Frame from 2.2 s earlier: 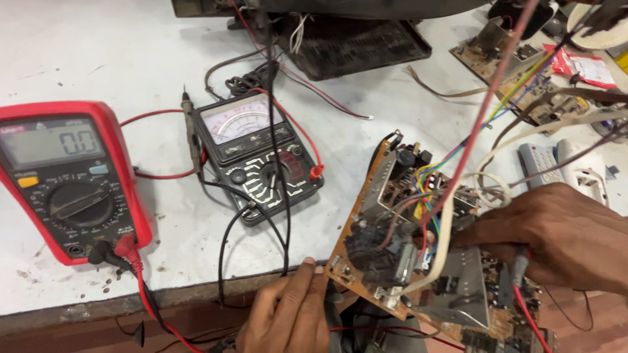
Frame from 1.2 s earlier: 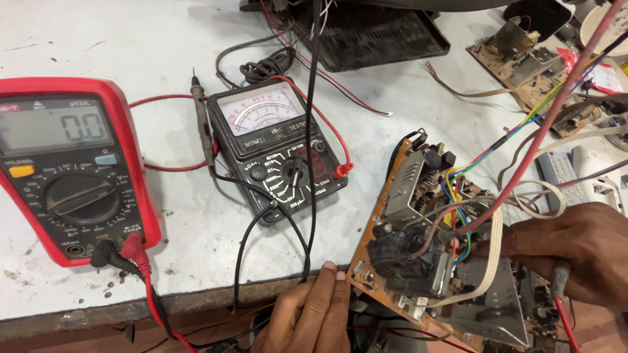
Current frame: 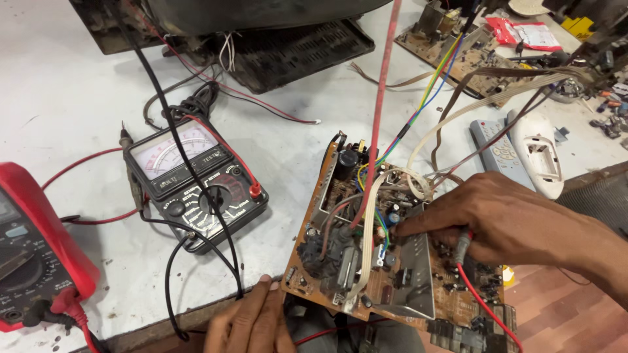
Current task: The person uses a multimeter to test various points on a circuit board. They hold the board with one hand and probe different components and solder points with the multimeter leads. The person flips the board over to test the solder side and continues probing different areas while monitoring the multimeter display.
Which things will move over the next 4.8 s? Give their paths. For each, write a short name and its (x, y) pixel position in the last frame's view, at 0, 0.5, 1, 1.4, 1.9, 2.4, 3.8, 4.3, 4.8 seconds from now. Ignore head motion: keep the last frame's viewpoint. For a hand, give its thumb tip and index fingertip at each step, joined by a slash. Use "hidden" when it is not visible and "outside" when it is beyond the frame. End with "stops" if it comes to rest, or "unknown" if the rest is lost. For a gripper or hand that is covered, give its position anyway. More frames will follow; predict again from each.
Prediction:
green and brown main circuit board: (397, 253) (395, 254) (396, 258) (396, 258) (396, 257) (398, 258) (401, 257) (416, 263) (427, 265)
red and grey multimeter probe: (463, 241) (463, 244) (465, 269) (461, 275) (460, 276) (563, 299) (497, 332) outside (549, 350)
left hand: (274, 301)/(274, 288) (274, 302)/(272, 292) (268, 303)/(269, 289) (272, 300)/(270, 290) (273, 302)/(270, 288) (275, 301)/(271, 285) (275, 296)/(277, 285) (279, 303)/(283, 289) (278, 300)/(288, 282)
right hand: (469, 235)/(403, 230) (469, 240)/(405, 231) (467, 249)/(399, 242) (485, 260)/(397, 257) (476, 259)/(395, 253) (488, 251)/(469, 217) outside/(489, 311) outside/(520, 321) outside/(535, 317)

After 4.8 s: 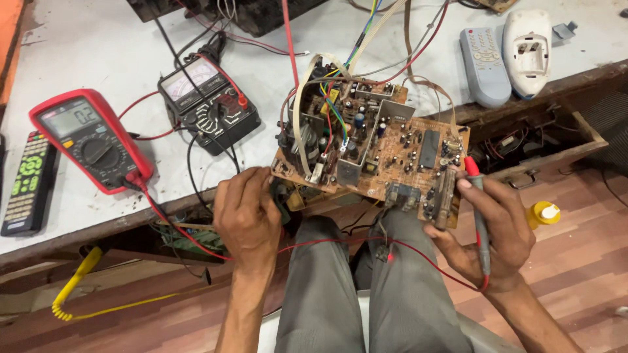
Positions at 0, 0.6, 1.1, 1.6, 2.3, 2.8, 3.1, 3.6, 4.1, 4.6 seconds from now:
green and brown main circuit board: (371, 149) (383, 138) (425, 78) (392, 95) (380, 94) (380, 94) (378, 95) (383, 77) (392, 81) (392, 85)
red and grey multimeter probe: (479, 211) (545, 164) outside (577, 20) (512, 24) (512, 29) (509, 30) (526, 14) (517, 160) (464, 191)
left hand: (261, 182)/(264, 167) (252, 161)/(256, 154) (247, 16)/(244, 16) outside (394, 223)/(378, 191) (407, 220)/(382, 184) (409, 223)/(378, 185) (411, 208)/(380, 164) (415, 220)/(386, 166) (418, 219)/(395, 168)
right hand: (422, 225)/(466, 184) (487, 164)/(515, 135) outside outside/(495, 19) outside/(482, 25) outside/(484, 20) outside/(481, 20) outside (512, 140)/(530, 110) (461, 175)/(468, 153)

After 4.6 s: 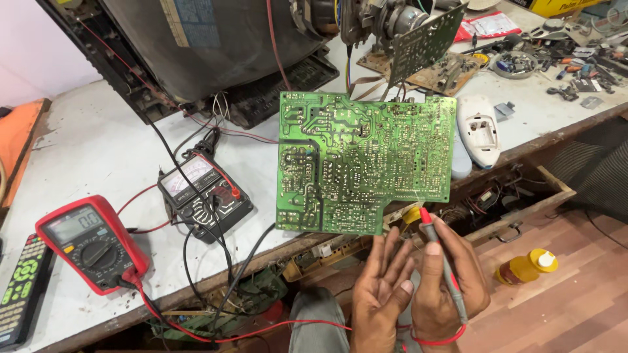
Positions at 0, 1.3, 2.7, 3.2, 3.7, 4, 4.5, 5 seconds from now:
red and grey multimeter probe: (441, 257) (420, 301) (435, 280) (434, 284) (402, 259) (399, 256) (397, 257) (401, 251)
left hand: (408, 284)/(380, 234) (371, 254)/(386, 233) (382, 251)/(381, 237) (376, 245)/(384, 241) (373, 244)/(382, 240) (373, 243)/(381, 240) (374, 247)/(380, 245) (378, 241)/(385, 243)
right hand: (435, 242)/(438, 221) (401, 286)/(405, 272) (407, 275)/(408, 260) (412, 260)/(422, 250) (386, 235)/(394, 224) stops

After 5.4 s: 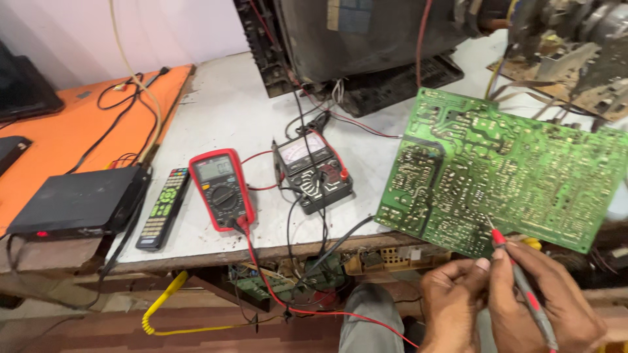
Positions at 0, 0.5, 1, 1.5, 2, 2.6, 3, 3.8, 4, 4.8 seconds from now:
green and brown main circuit board: (498, 175) (500, 177) (499, 178) (502, 178) (503, 177) (498, 179) (496, 178) (496, 177) (496, 177) (482, 180)
red and grey multimeter probe: (522, 284) (528, 286) (524, 284) (525, 283) (524, 285) (521, 285) (525, 289) (533, 301) (534, 305) (587, 314)
right hand: (500, 254)/(510, 247) (511, 258)/(525, 247) (506, 256)/(519, 245) (506, 255)/(518, 242) (501, 253)/(511, 246) (503, 257)/(515, 248) (506, 256)/(518, 246) (512, 263)/(525, 255) (515, 267)/(528, 259) (561, 270)/(583, 260)

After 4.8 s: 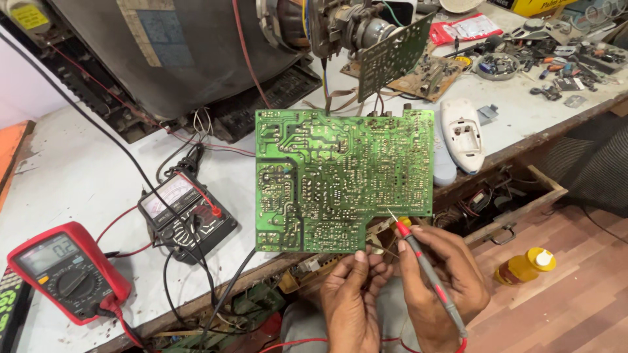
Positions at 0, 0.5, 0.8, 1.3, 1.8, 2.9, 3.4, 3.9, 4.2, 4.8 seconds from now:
red and grey multimeter probe: (430, 275) (463, 228) (464, 237) (461, 236) (458, 231) (436, 246) (432, 249) (425, 255) stops
left hand: (358, 254)/(369, 251) (354, 255)/(360, 252) (351, 258)/(357, 256) (351, 263)/(357, 263) (350, 264)/(357, 264) (356, 263)/(368, 265) (383, 302)/(378, 292) (297, 304)/(284, 283) (223, 246)/(216, 226) (250, 126)/(253, 120)
right hand: (406, 243)/(416, 229) (432, 201)/(434, 193) (436, 205)/(437, 197) (432, 205)/(435, 196) (430, 202)/(434, 191) (411, 216)/(413, 207) (409, 219)/(413, 210) (406, 225)/(411, 215) stops

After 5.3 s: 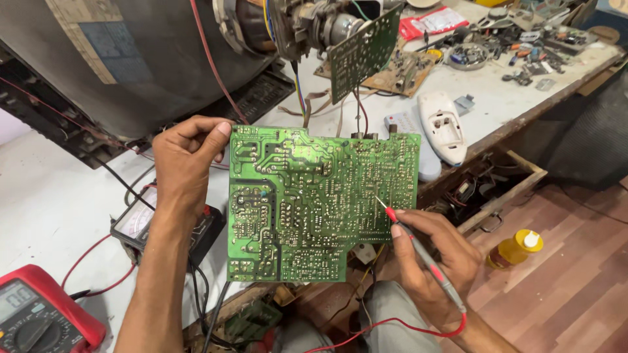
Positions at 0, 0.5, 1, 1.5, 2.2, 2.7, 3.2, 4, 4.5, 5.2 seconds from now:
green and brown main circuit board: (321, 199) (317, 201) (320, 201) (301, 203) (315, 200) (317, 197) (318, 198) (318, 197) (325, 195) (337, 192)
red and grey multimeter probe: (425, 257) (426, 263) (424, 264) (407, 250) (426, 262) (426, 265) (426, 262) (426, 263) (423, 206) (410, 217)
left hand: (228, 126)/(232, 124) (223, 129)/(227, 132) (226, 129)/(230, 132) (214, 126)/(218, 127) (219, 125)/(224, 127) (223, 124)/(228, 126) (225, 125)/(229, 126) (223, 124)/(226, 124) (221, 130)/(230, 132) (231, 129)/(236, 128)
right hand: (398, 226)/(403, 214) (396, 231)/(397, 218) (395, 233)/(396, 220) (385, 229)/(388, 218) (394, 234)/(395, 219) (394, 236)/(396, 222) (393, 234)/(394, 220) (397, 233)/(397, 221) (428, 213)/(428, 204) (394, 222)/(397, 212)

